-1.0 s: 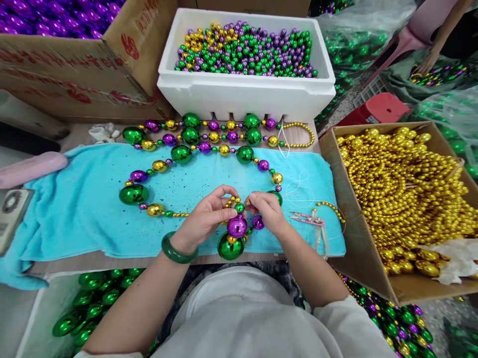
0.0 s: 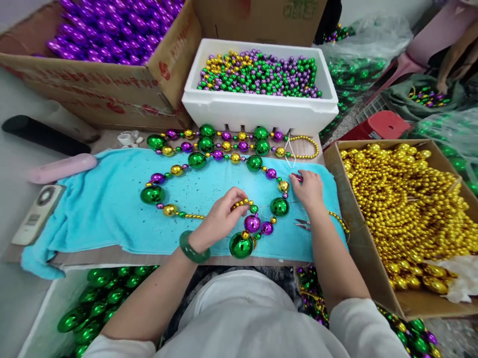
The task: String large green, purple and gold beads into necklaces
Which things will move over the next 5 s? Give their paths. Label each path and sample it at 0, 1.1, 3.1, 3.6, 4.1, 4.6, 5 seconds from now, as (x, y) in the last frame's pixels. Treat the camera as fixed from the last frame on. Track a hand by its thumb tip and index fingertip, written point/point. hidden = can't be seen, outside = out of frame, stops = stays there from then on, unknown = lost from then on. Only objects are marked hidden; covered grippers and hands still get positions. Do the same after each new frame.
green, purple and gold bead necklace: (217, 197) (176, 229) hidden outside hidden hidden hidden
left hand: (248, 206)/(248, 202) (143, 167)/(167, 141) unknown
right hand: (290, 173)/(293, 173) (142, 161)/(175, 162) unknown

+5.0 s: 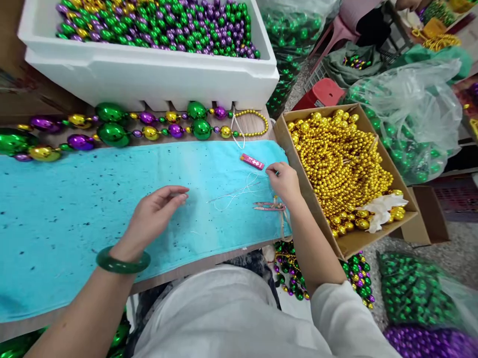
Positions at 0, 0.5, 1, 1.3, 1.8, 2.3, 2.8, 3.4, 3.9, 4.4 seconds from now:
long beading needle: (221, 199) hidden hidden hidden (213, 171) (207, 192) (206, 195) (207, 195) stops
white thread: (252, 185) (252, 183) (256, 182) (267, 184) (253, 188) (219, 195) stops
left hand: (187, 195)/(188, 192) (234, 189)/(234, 192) (237, 190)/(239, 191) (236, 191)/(240, 188) (210, 184)/(213, 180) (208, 201)/(214, 191) stops
right hand: (269, 170)/(265, 172) (264, 175)/(261, 176) (269, 173)/(269, 175) (314, 154)/(316, 157) (291, 162)/(293, 164) (217, 184)/(221, 189) (216, 187)/(221, 192) (218, 187)/(222, 191) (217, 186)/(223, 189) (214, 186)/(219, 184)

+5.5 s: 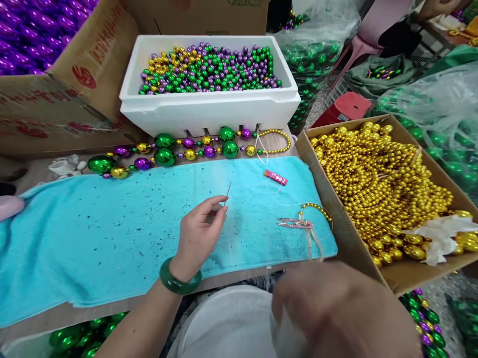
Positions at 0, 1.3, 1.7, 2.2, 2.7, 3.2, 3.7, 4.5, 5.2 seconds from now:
pink lighter: (276, 178) (276, 178) (276, 178) (276, 178) (276, 178) (276, 178) (276, 178) (293, 163) (289, 169)
long beading needle: (227, 195) (237, 210) (238, 210) (245, 207) (245, 200) (244, 190) (219, 201) (150, 232) hidden
white thread: (273, 207) (250, 202) (250, 202) (256, 199) (346, 178) (329, 183) (285, 188) (258, 200) (239, 190)
left hand: (225, 209)/(227, 200) (235, 216)/(241, 208) (236, 217)/(242, 207) (236, 217)/(245, 208) (239, 205)/(245, 198) (245, 192)/(252, 187) (250, 197)/(251, 198) (220, 219)/(223, 222) (179, 190)/(182, 187)
right hand: (287, 325)/(276, 348) (246, 200)/(250, 203) (247, 199)/(250, 202) (256, 197)/(255, 199) outside outside (308, 169)/(304, 167) (288, 160)/(292, 161) (288, 179)/(283, 178)

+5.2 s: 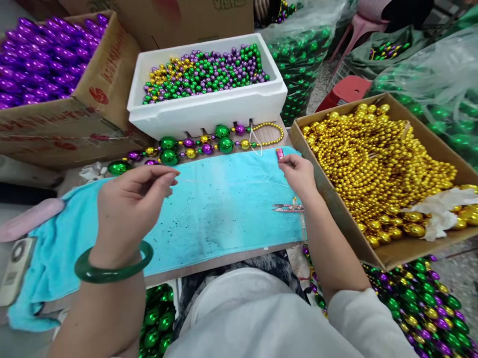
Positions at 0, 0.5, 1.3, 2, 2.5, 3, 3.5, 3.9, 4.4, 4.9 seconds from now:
long beading needle: hidden hidden hidden hidden (216, 180) (221, 180) (226, 180) stops
white thread: (235, 181) (223, 186) (234, 158) (226, 151) (276, 179) (285, 182) (275, 183) stops
left hand: (173, 176)/(177, 174) (165, 176)/(168, 173) (198, 173)/(204, 172) (220, 153)/(220, 154) (251, 183)/(252, 186) (259, 185)/(258, 184) (362, 214)/(357, 213) (376, 218)/(370, 220) (369, 215)/(369, 218) (373, 231)/(367, 224)
right hand: (278, 166)/(274, 166) (271, 180)/(268, 181) (258, 164)/(253, 152) (249, 155)/(253, 157) (289, 170)/(288, 173) (384, 201)/(375, 202) (372, 234)/(374, 226) (365, 233)/(364, 227) (370, 238)/(360, 233) (384, 228)/(375, 219)

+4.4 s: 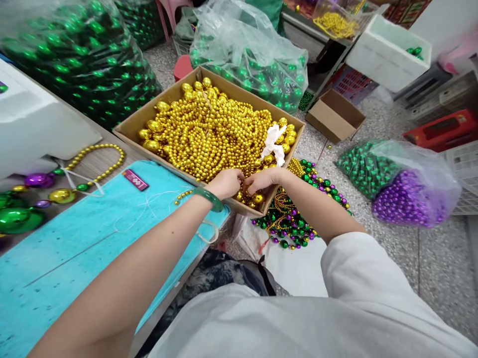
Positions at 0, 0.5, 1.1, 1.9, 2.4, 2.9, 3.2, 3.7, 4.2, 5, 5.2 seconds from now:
handful of large gold beads: hidden (254, 187) (260, 180) (135, 215) outside outside outside outside stops
left hand: (239, 181)/(245, 181) (247, 191)/(248, 185) (258, 202)/(268, 193) (110, 213)/(118, 198) outside outside outside unknown
right hand: (250, 197)/(246, 197) (254, 183)/(250, 178) (246, 168)/(246, 165) (108, 202)/(131, 189) outside outside outside outside outside outside outside

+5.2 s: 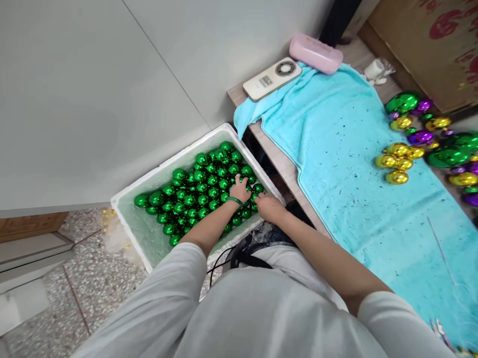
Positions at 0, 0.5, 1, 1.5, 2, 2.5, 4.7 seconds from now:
handful of large green beads: hidden hidden (233, 174) (239, 179) (238, 179) (241, 161) (380, 135)
left hand: (248, 192)/(247, 180) (247, 186)/(247, 177) (236, 177)/(228, 165) (242, 177)/(236, 165) (238, 179)/(239, 165) (241, 163)/(247, 132) (392, 126)/(391, 89)
right hand: (259, 205)/(257, 204) (254, 207)/(249, 200) (242, 185)/(239, 171) (245, 190)/(248, 179) (242, 192)/(251, 169) (257, 179)/(271, 139) (400, 188)/(409, 177)

